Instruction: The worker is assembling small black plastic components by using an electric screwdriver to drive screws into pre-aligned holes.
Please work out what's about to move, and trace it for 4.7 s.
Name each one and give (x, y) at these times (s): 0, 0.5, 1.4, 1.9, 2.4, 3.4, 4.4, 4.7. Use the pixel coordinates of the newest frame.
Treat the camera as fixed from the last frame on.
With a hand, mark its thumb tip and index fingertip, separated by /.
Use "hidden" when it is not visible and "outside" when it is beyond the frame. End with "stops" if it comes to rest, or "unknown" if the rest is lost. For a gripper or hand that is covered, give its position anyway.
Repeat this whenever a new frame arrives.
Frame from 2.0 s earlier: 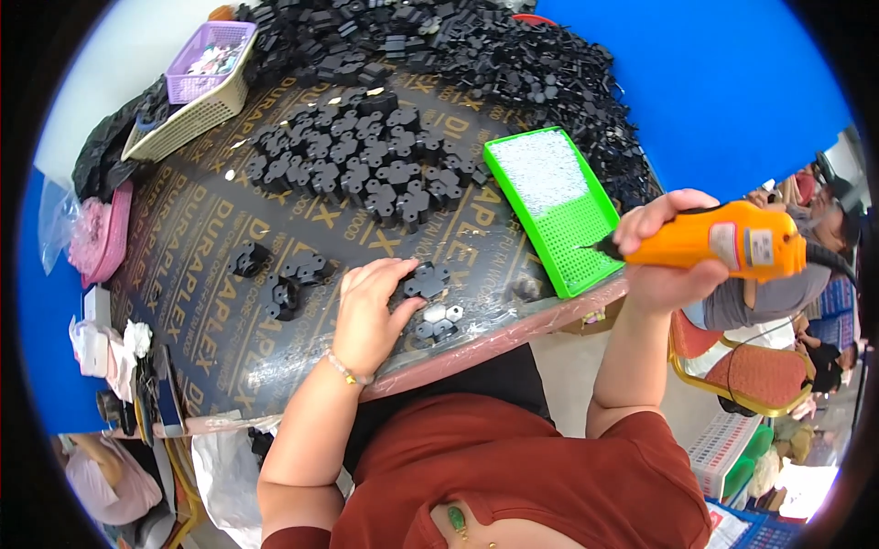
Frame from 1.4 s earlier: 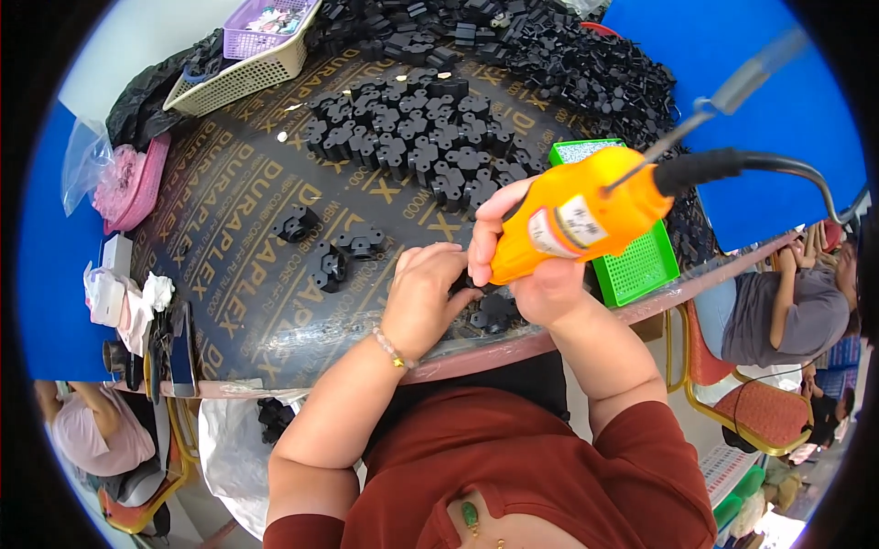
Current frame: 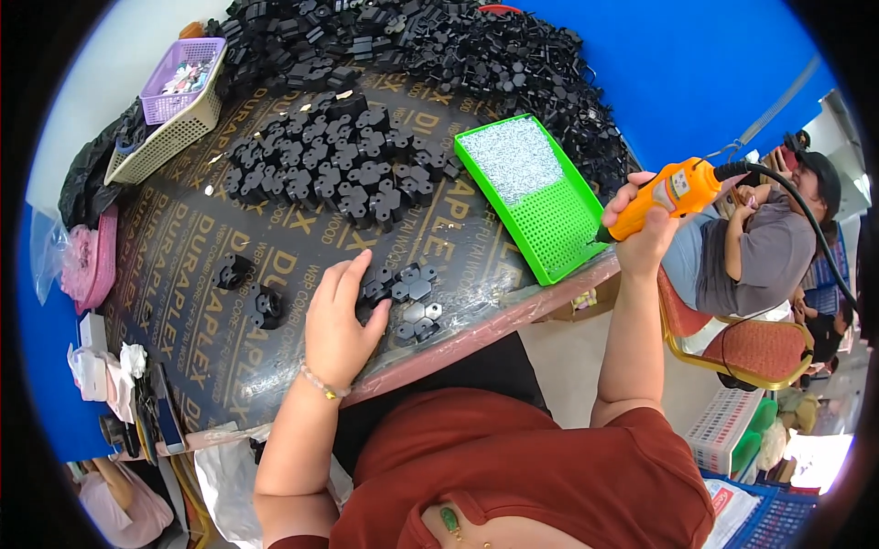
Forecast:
orange electric screwdriver: (665, 198) (680, 207) (453, 183) (458, 229) (461, 219) (423, 186) (693, 228) (513, 218)
left hand: (381, 303)/(368, 258) (388, 304)/(371, 267) (392, 302)/(375, 262) (382, 293)/(376, 283) (389, 299)/(374, 271) stops
right hand: (662, 209)/(632, 176) (686, 227)/(653, 175) (443, 239)/(375, 185) (519, 279)/(369, 198) (511, 257)/(377, 193) (378, 250)/(360, 206) (706, 266)/(654, 182) (525, 282)/(409, 198)

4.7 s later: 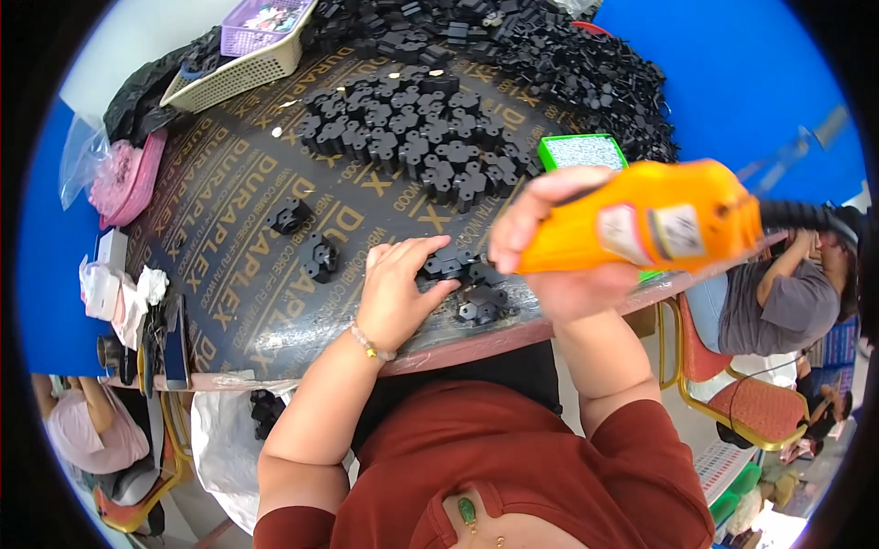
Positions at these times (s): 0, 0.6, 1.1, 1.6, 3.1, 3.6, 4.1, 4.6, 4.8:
orange electric screwdriver: (637, 220) (489, 185) (587, 168) (720, 236) (518, 191) (501, 174) (717, 223) (750, 270) (660, 251)
black plastic component: (319, 257) (319, 257) (319, 257) (399, 291) (420, 284) stops
left hand: (449, 285)/(444, 242) (452, 287)/(440, 255) (451, 289)/(430, 235) (393, 311)/(392, 262) (425, 305)/(415, 262) stops
right hand: (643, 274)/(537, 179) (454, 248)/(415, 198) (564, 211)/(493, 143) (713, 243)/(693, 212) (480, 249)/(435, 203) (445, 229)/(433, 191) (706, 228)/(689, 203) (756, 301)/(715, 221) (679, 325)/(577, 216)

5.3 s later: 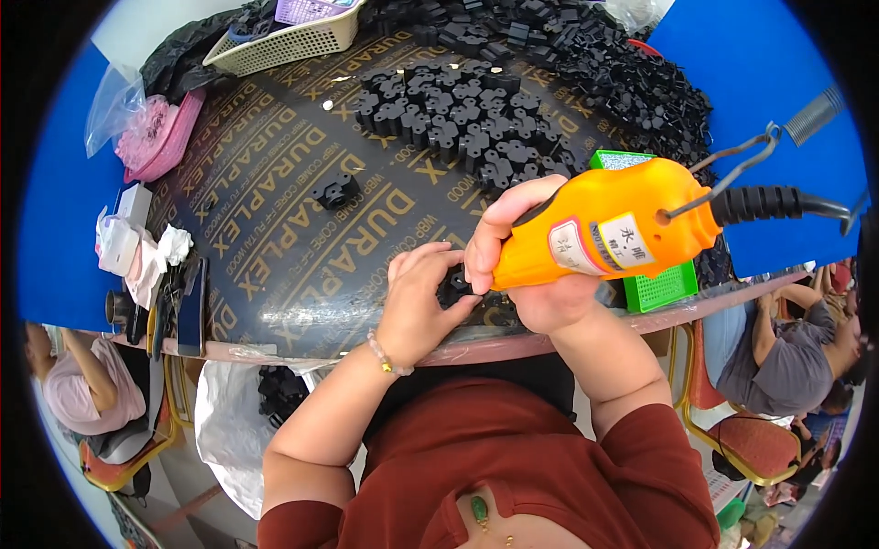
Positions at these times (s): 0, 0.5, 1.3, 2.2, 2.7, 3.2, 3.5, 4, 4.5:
orange electric screwdriver: (604, 226) (533, 217) (730, 284) (717, 255) (750, 273) (752, 268) (752, 268) (765, 297) (682, 215)
black plastic component: (500, 313) (512, 311) (531, 307) hidden hidden hidden hidden hidden hidden
black plastic component: (335, 191) (335, 191) (335, 191) (335, 191) (386, 202) (493, 254) (493, 253) (504, 265) (508, 265)
left hand: (472, 301)/(466, 259) (471, 304)/(465, 267) (533, 313)/(563, 259) (245, 417)/(221, 372) (382, 219)/(376, 189) (494, 273)/(495, 229) (494, 275)/(495, 230) (507, 287)/(505, 246) (510, 286)/(509, 246)
right hand: (594, 285)/(485, 209) (488, 283)/(450, 226) (742, 324)/(693, 228) (731, 288)/(690, 211) (751, 295)/(724, 230) (747, 271)/(736, 242) (748, 271)/(736, 242) (772, 339)/(740, 240) (673, 259)/(595, 182)

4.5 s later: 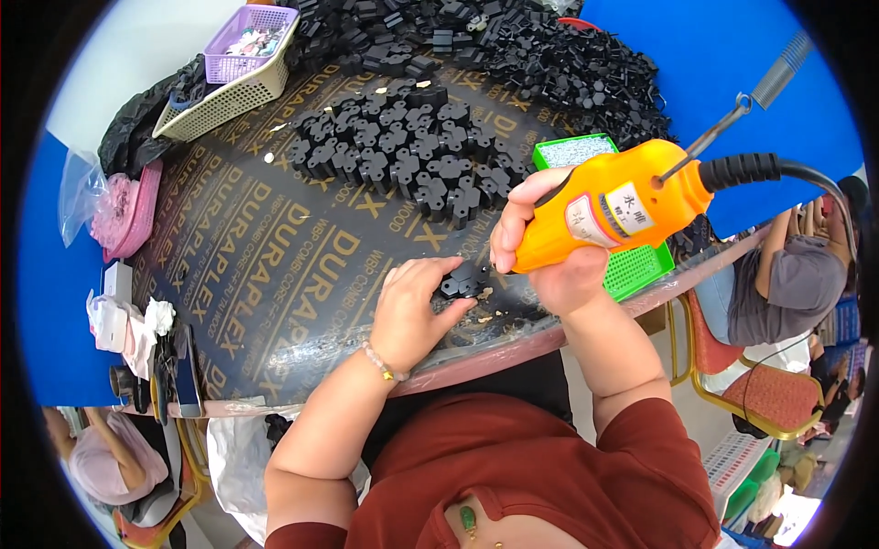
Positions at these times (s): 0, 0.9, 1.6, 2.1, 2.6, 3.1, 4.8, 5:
orange electric screwdriver: (611, 206) (647, 217) (746, 239) (596, 232) (530, 221) (504, 211) (728, 227) (728, 231)
black plastic component: (461, 283) (461, 284) (464, 282) (459, 288) (454, 300) (462, 296) hidden hidden
black plastic component: hidden hidden hidden hidden hidden hidden (401, 281) (418, 288)
left hand: (467, 304)/(458, 264) (468, 304)/(457, 264) (467, 304)/(460, 262) (474, 308)/(463, 266) (475, 307)/(461, 279) (468, 312)/(454, 285) (409, 301)/(380, 261) (422, 304)/(396, 266)
right hand: (598, 265)/(511, 189) (639, 256)/(546, 181) (745, 252)/(721, 205) (582, 304)/(480, 212) (490, 287)/(444, 224) (494, 273)/(441, 218) (726, 235)/(702, 203) (726, 240)/(703, 206)

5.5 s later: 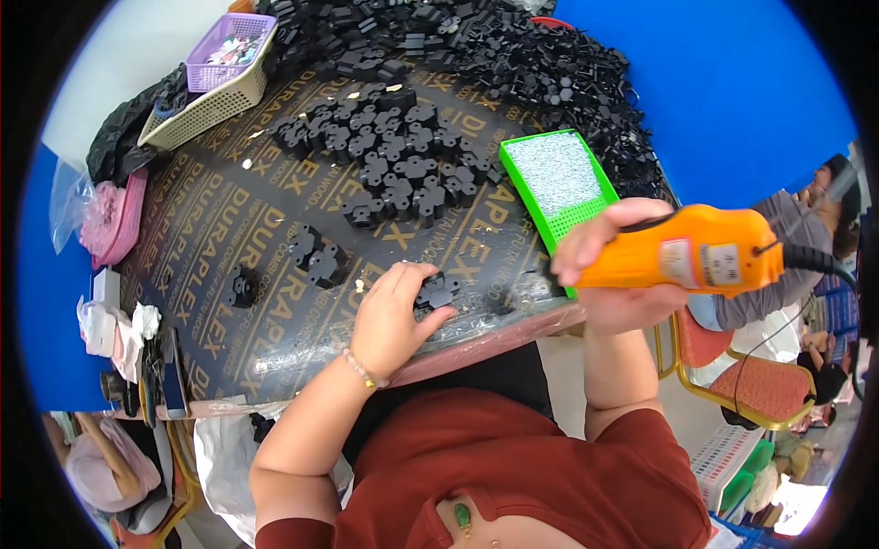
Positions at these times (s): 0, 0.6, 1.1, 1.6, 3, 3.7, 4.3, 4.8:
orange electric screwdriver: (676, 253) (557, 218) (535, 222) (677, 234) (464, 240) (663, 238) (693, 225) (696, 221)
black plastic component: (435, 291) (442, 291) (445, 292) (439, 290) (436, 306) (271, 322) (228, 329) (228, 329)
black plastic component: (325, 266) (325, 266) (325, 266) (325, 266) (325, 266) (325, 266) (382, 279) (441, 292)
black plastic component: (304, 244) (304, 244) (304, 244) (304, 244) (304, 244) (304, 244) (361, 251) (358, 246)
left hand: (449, 313)/(433, 272) (450, 314)/(435, 273) (451, 314)/(436, 274) (449, 310)/(433, 272) (449, 311)/(433, 284) (279, 336)/(253, 307) (391, 303)/(383, 261) (444, 314)/(447, 265)
right hand: (696, 307)/(613, 200) (545, 274)/(469, 213) (494, 273)/(459, 225) (665, 262)/(632, 208) (431, 306)/(400, 245) (706, 287)/(630, 195) (691, 241)/(664, 196) (692, 227)/(674, 199)

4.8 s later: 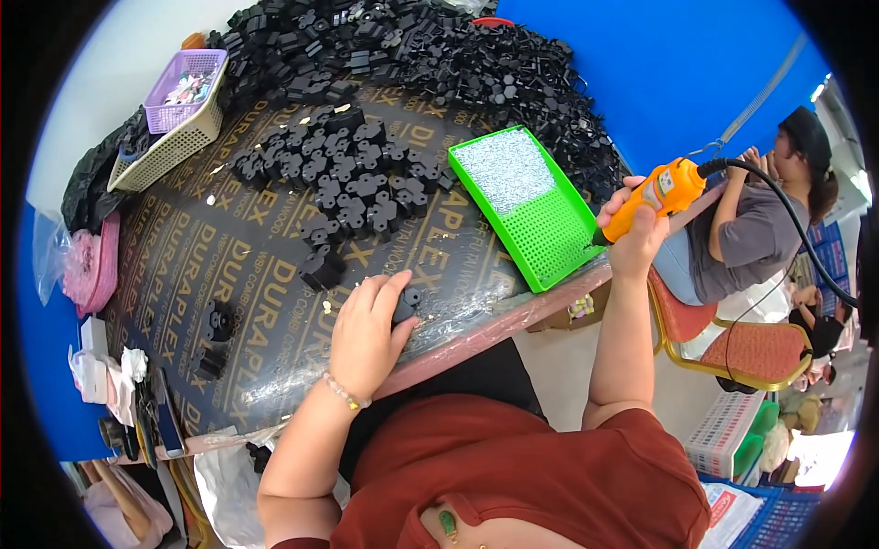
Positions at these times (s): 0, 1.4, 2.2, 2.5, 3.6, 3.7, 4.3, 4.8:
orange electric screwdriver: (654, 199) (466, 221) (661, 198) (689, 216) (410, 246) (408, 230) (627, 220) (652, 196)
black plastic component: (405, 303) (403, 300) (403, 298) (402, 298) (405, 311) (407, 309) (233, 338) (233, 338)
black plastic component: (323, 269) (323, 269) (323, 269) (323, 269) (323, 269) (323, 269) (323, 269) (396, 296)
left hand: (412, 325)/(407, 277) (415, 320)/(401, 281) (413, 319)/(398, 281) (415, 318)/(396, 279) (424, 315)/(405, 290) (422, 317)/(403, 290) (315, 289)/(282, 259) (399, 320)/(384, 277)
right hand: (648, 205)/(628, 180) (436, 278)/(401, 233) (652, 201)/(633, 179) (695, 241)/(656, 181) (388, 305)/(366, 253) (399, 290)/(367, 241) (665, 260)/(586, 178) (647, 208)/(622, 176)

